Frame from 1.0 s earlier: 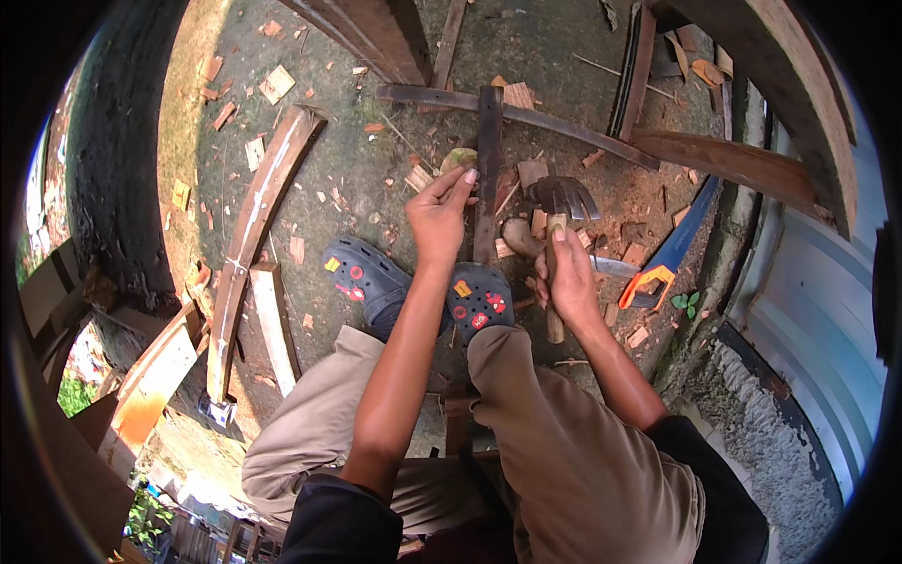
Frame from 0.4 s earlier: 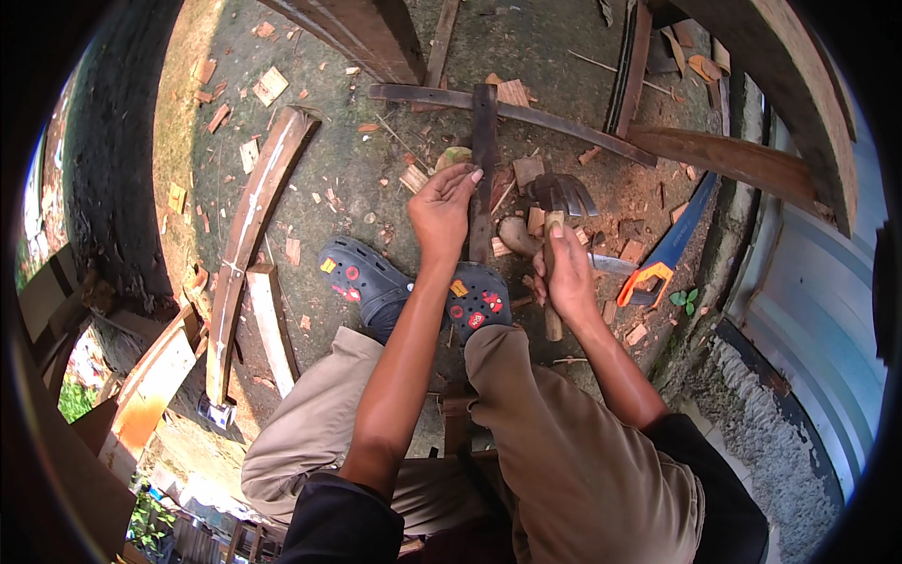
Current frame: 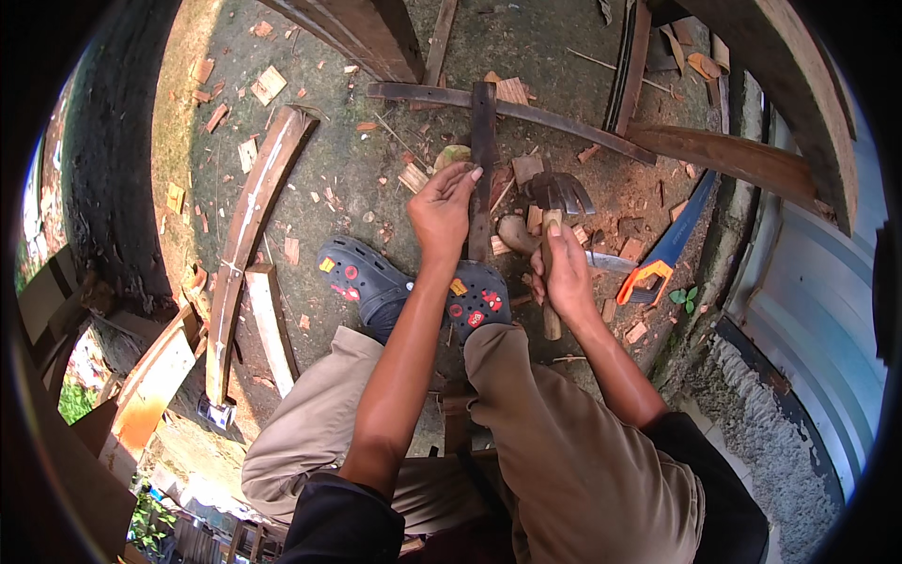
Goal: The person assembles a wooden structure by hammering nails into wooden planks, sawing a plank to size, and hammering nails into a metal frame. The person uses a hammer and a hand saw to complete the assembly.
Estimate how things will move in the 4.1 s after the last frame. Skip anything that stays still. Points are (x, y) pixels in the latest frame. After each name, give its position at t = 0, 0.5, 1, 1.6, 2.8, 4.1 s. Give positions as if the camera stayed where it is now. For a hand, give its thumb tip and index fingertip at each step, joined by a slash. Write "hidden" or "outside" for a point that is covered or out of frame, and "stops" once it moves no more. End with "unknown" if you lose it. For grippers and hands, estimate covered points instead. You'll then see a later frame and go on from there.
claw hammer with wooden handle: (552, 220) (552, 221) (550, 220) (551, 221) (524, 225) (576, 238)
small metal nail: (478, 168) (486, 171) (480, 168) (483, 169) hidden (418, 167)
left hand: (474, 173)/(465, 164) (480, 177)/(473, 162) (474, 172)/(466, 161) (477, 176)/(473, 162) (477, 186)/(477, 170) (430, 176)/(423, 166)
right hand: (553, 225)/(534, 235) (551, 225)/(532, 236) (550, 226)/(532, 238) (551, 226)/(532, 237) (515, 241)/(507, 229) (571, 245)/(561, 255)

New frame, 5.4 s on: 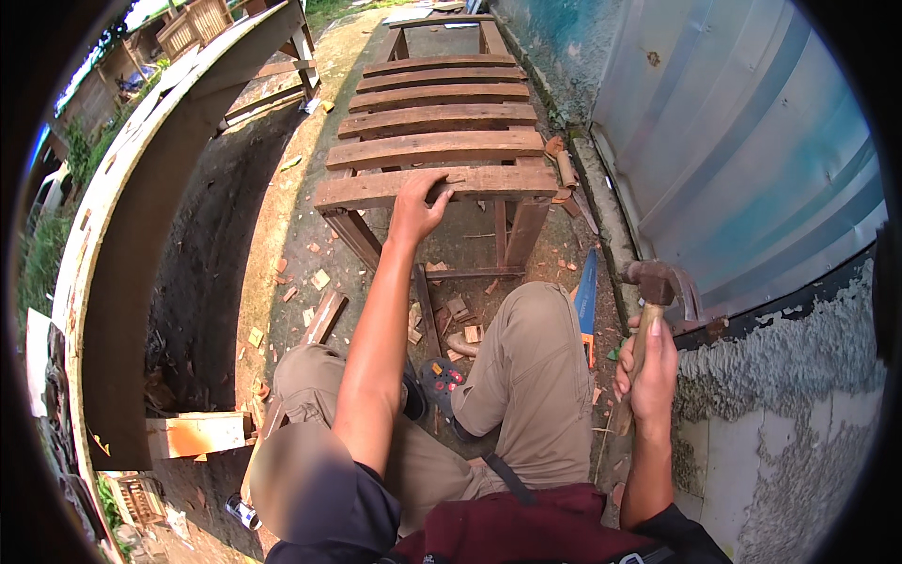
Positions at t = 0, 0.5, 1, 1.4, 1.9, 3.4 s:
claw hammer with wooden handle: (653, 313) (543, 329) (474, 174) (467, 176) (473, 173) (470, 162)
right hand: (658, 319)/(629, 325) (538, 340)/(524, 342) (464, 179)/(471, 194) (458, 182)/(470, 191) (462, 177)/(475, 189) (460, 164)/(470, 185)

